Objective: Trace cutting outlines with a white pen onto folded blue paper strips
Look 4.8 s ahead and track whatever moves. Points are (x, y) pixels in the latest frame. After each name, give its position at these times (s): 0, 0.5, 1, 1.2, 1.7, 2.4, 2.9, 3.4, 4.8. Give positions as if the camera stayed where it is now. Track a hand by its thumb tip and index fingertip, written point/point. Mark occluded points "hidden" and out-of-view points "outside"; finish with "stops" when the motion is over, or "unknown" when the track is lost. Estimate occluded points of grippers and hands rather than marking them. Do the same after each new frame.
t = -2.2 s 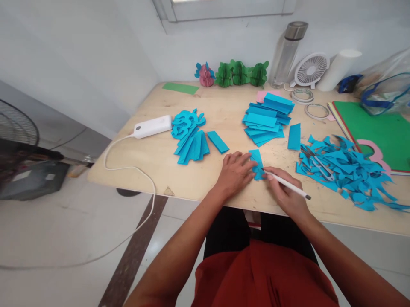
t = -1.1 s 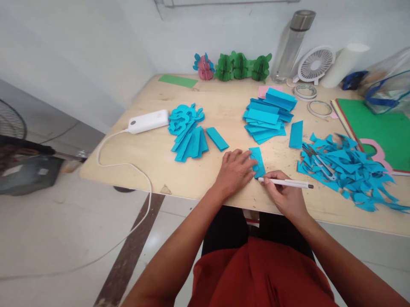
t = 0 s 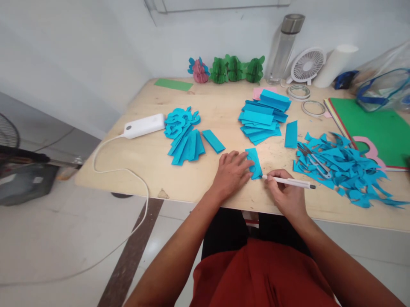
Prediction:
white pen: (288, 182) (289, 181) (288, 180) (287, 180) (290, 176) (286, 175) (288, 176) (289, 175) (277, 185)
right hand: (269, 177)/(267, 180) (271, 176)/(269, 178) (269, 175)/(268, 176) (270, 174)/(267, 175) (273, 171)/(270, 171) (269, 171)/(267, 172) (270, 172)/(269, 175) (272, 171)/(269, 172) (264, 175)/(258, 167)

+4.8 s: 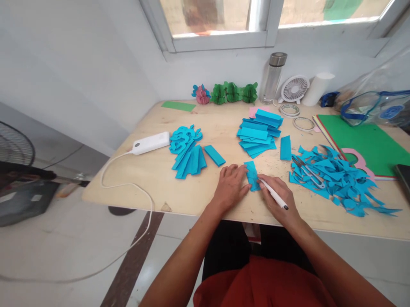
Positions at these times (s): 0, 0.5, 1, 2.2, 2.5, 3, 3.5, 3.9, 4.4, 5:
white pen: (274, 194) (273, 195) (272, 196) (272, 197) (272, 197) (279, 189) (273, 182) (271, 182) (272, 183) (276, 183)
right hand: (261, 186)/(256, 178) (261, 187)/(256, 178) (261, 187)/(255, 178) (260, 187)/(255, 178) (260, 187)/(255, 178) (262, 183)/(257, 178) (255, 179)/(253, 179) (254, 179)/(253, 179) (255, 179)/(253, 179) (259, 179)/(258, 181)

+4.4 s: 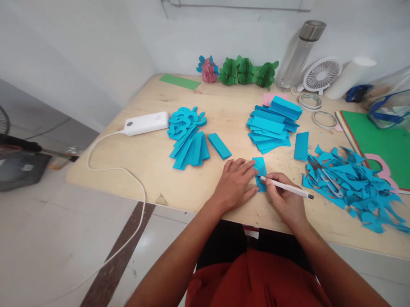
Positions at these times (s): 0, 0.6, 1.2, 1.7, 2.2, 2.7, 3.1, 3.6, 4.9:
white pen: (286, 188) (291, 189) (293, 190) (294, 191) (295, 192) (294, 192) (293, 192) (289, 192) (276, 196)
right hand: (267, 181)/(264, 180) (271, 181)/(269, 183) (271, 183)/(270, 184) (272, 184)/(270, 185) (272, 184)/(271, 186) (273, 186)/(271, 188) (271, 186)/(269, 188) (267, 187)/(265, 190) (265, 186)/(259, 176)

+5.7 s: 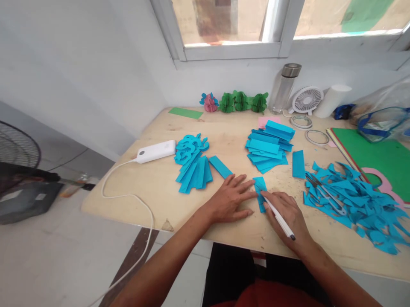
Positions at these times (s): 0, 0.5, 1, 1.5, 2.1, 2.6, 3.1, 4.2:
white pen: (279, 218) (282, 191) (280, 191) (279, 192) (282, 194) (284, 196) (284, 198) (286, 214)
right hand: (266, 205)/(260, 194) (264, 186)/(262, 185) (262, 186)/(260, 186) (262, 186)/(260, 187) (266, 189)/(263, 190) (267, 191)/(265, 193) (267, 193)/(265, 195) (273, 202)/(268, 191)

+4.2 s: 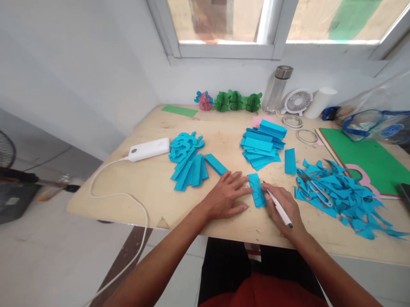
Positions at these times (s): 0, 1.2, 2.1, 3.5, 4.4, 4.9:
white pen: (279, 207) (279, 200) (279, 199) (305, 205) (308, 202) (305, 201)
curved blue paper template: (256, 190) (232, 199) hidden (218, 186) stops
folded blue paper strip: (216, 165) (216, 165) (217, 162) (270, 189) (272, 189) (276, 188)
left hand: (246, 208)/(253, 193) (223, 200)/(226, 202) (226, 173)/(230, 176) (263, 209)/(263, 201) (262, 205)/(264, 207) (246, 201)/(248, 198)
right hand: (267, 197)/(262, 186) (272, 196)/(264, 187) (271, 195)/(264, 185) (289, 192)/(281, 188) (290, 191)/(283, 185) (290, 190)/(285, 184)

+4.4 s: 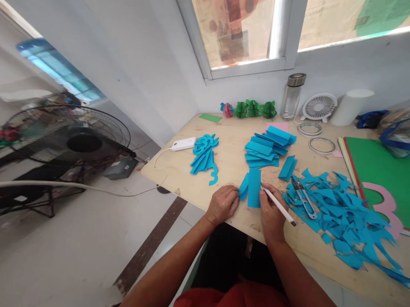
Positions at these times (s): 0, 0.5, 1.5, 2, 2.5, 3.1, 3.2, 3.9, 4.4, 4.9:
white pen: (279, 206) (278, 204) (268, 203) (260, 195) (253, 197) stops
curved blue paper template: (214, 176) (214, 176) (213, 175) (212, 174) (219, 178) (224, 180) (221, 179) (239, 185) (240, 186) (242, 187)
folded blue paper strip: (244, 187) (238, 180) (223, 153) (225, 149) stops
folded blue paper strip: (254, 188) (257, 187) (249, 191) (242, 187) (239, 186) stops
left hand: (238, 197)/(241, 200) (225, 189)/(228, 188) (214, 163)/(215, 159) (209, 183)/(210, 182) (216, 189)/(218, 187) (221, 191)/(223, 189) (218, 190)/(219, 188) (236, 194)/(237, 190) (232, 192)/(237, 188) (237, 195)/(243, 186)
right hand: (263, 191)/(261, 185) (264, 190)/(265, 185) (255, 192)/(258, 187) (249, 188)/(250, 183) (246, 187)/(246, 183) stops

